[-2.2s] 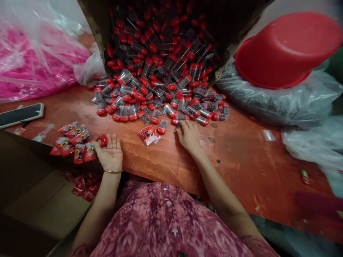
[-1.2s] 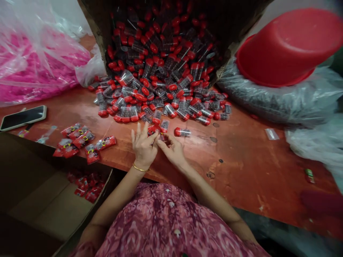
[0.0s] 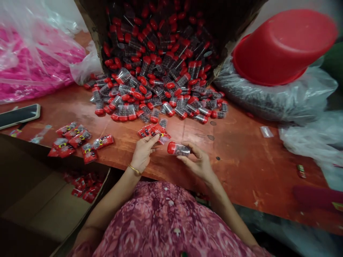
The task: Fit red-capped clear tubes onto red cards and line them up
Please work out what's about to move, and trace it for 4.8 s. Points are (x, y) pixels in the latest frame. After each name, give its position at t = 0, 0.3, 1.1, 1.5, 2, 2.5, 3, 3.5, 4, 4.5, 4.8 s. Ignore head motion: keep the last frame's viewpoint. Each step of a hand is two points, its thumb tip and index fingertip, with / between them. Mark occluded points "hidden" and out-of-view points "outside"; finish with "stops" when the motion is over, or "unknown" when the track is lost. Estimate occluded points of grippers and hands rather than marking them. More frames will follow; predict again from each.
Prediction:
red-capped clear tube: (178, 149) (177, 148) (170, 144) (164, 145) (161, 142) (160, 137) (163, 136) (154, 136) (120, 146) (90, 154) (90, 154)
red printed card sleeve: (160, 133) (162, 137) (160, 136) (154, 136) (155, 134) (161, 134) (161, 134) (152, 133) (120, 144) (90, 154) (90, 154)
red-capped clear tube: (163, 124) (163, 124) (163, 124) (163, 124) (163, 124) (163, 124) (163, 124) (163, 124) (161, 130) (180, 140) (181, 137)
left hand: (162, 133)/(160, 137) (164, 136)/(161, 141) (170, 139)/(166, 138) (163, 137)/(162, 138) (163, 137)/(162, 136) (169, 141)/(167, 139) (168, 141)/(169, 141) (160, 136)/(161, 139) (89, 138)/(108, 132) (150, 134)/(151, 132) (149, 131)/(149, 129)
right hand: (178, 153)/(180, 143) (175, 154)/(176, 143) (168, 150)/(169, 142) (161, 150)/(162, 140) (158, 149)/(160, 138) (158, 149)/(159, 146) (162, 147)/(162, 138) (158, 145)/(161, 141) (163, 131)/(160, 126) (175, 143)/(175, 138) (162, 139)/(162, 135)

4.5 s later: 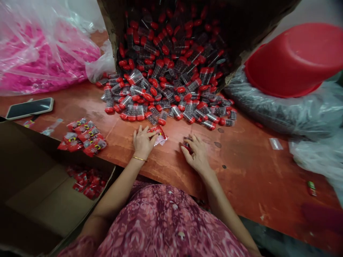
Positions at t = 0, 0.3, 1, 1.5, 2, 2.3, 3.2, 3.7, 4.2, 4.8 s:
red-capped clear tube: (187, 145) (188, 142) (188, 142) (190, 148) (189, 158) (189, 162) (183, 149) (178, 145) (176, 141) (176, 140)
red printed card sleeve: (159, 134) (159, 133) (164, 137) (168, 138) (175, 143) (174, 145) (176, 137) (170, 135) (170, 132) (173, 135)
left hand: (157, 136)/(158, 134) (157, 133)/(157, 131) (169, 138)/(164, 140) (171, 137)/(167, 139) (176, 141)/(172, 145) (175, 139)/(172, 143) (182, 142)/(178, 144) (180, 140)/(178, 141) (179, 139)/(181, 143) (182, 139)/(179, 144)
right hand: (182, 147)/(182, 142) (170, 142)/(169, 138) (174, 142)/(169, 144) (190, 152)/(185, 150) (191, 156)/(185, 157) (191, 160)/(185, 160) (185, 151)/(181, 150) (180, 147)/(179, 148) (181, 144)/(179, 145) (180, 142)/(177, 145)

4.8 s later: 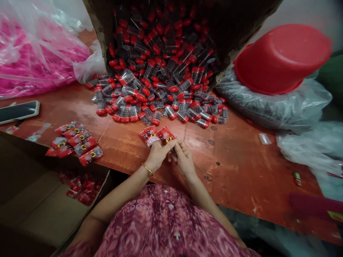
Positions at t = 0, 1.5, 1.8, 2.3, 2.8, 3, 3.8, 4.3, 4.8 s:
red-capped clear tube: (169, 140) (94, 143) stops
red printed card sleeve: (166, 136) (94, 143) stops
red-capped clear tube: hidden (185, 134) (186, 134) (186, 134) (186, 134) (186, 134) (188, 152) (191, 157) (186, 158)
red printed card sleeve: (150, 136) (155, 135) (160, 131) (159, 130) (161, 133) (162, 134) (169, 137) (168, 139) (169, 142)
left hand: (176, 139)/(173, 144) (153, 135)/(149, 127) (158, 131)/(156, 126) (157, 131)/(158, 127) (166, 134)/(164, 136) (167, 136)/(165, 137) (169, 135)/(167, 140) (173, 136)/(169, 141) (172, 138)/(170, 143)
right hand: (174, 142)/(171, 145) (184, 145)/(178, 142) (171, 143)/(166, 141) (163, 131)/(164, 126) (167, 135)/(165, 141) (169, 136)/(165, 143) (187, 153)/(187, 152) (188, 158)/(189, 157) (184, 159)/(185, 158)

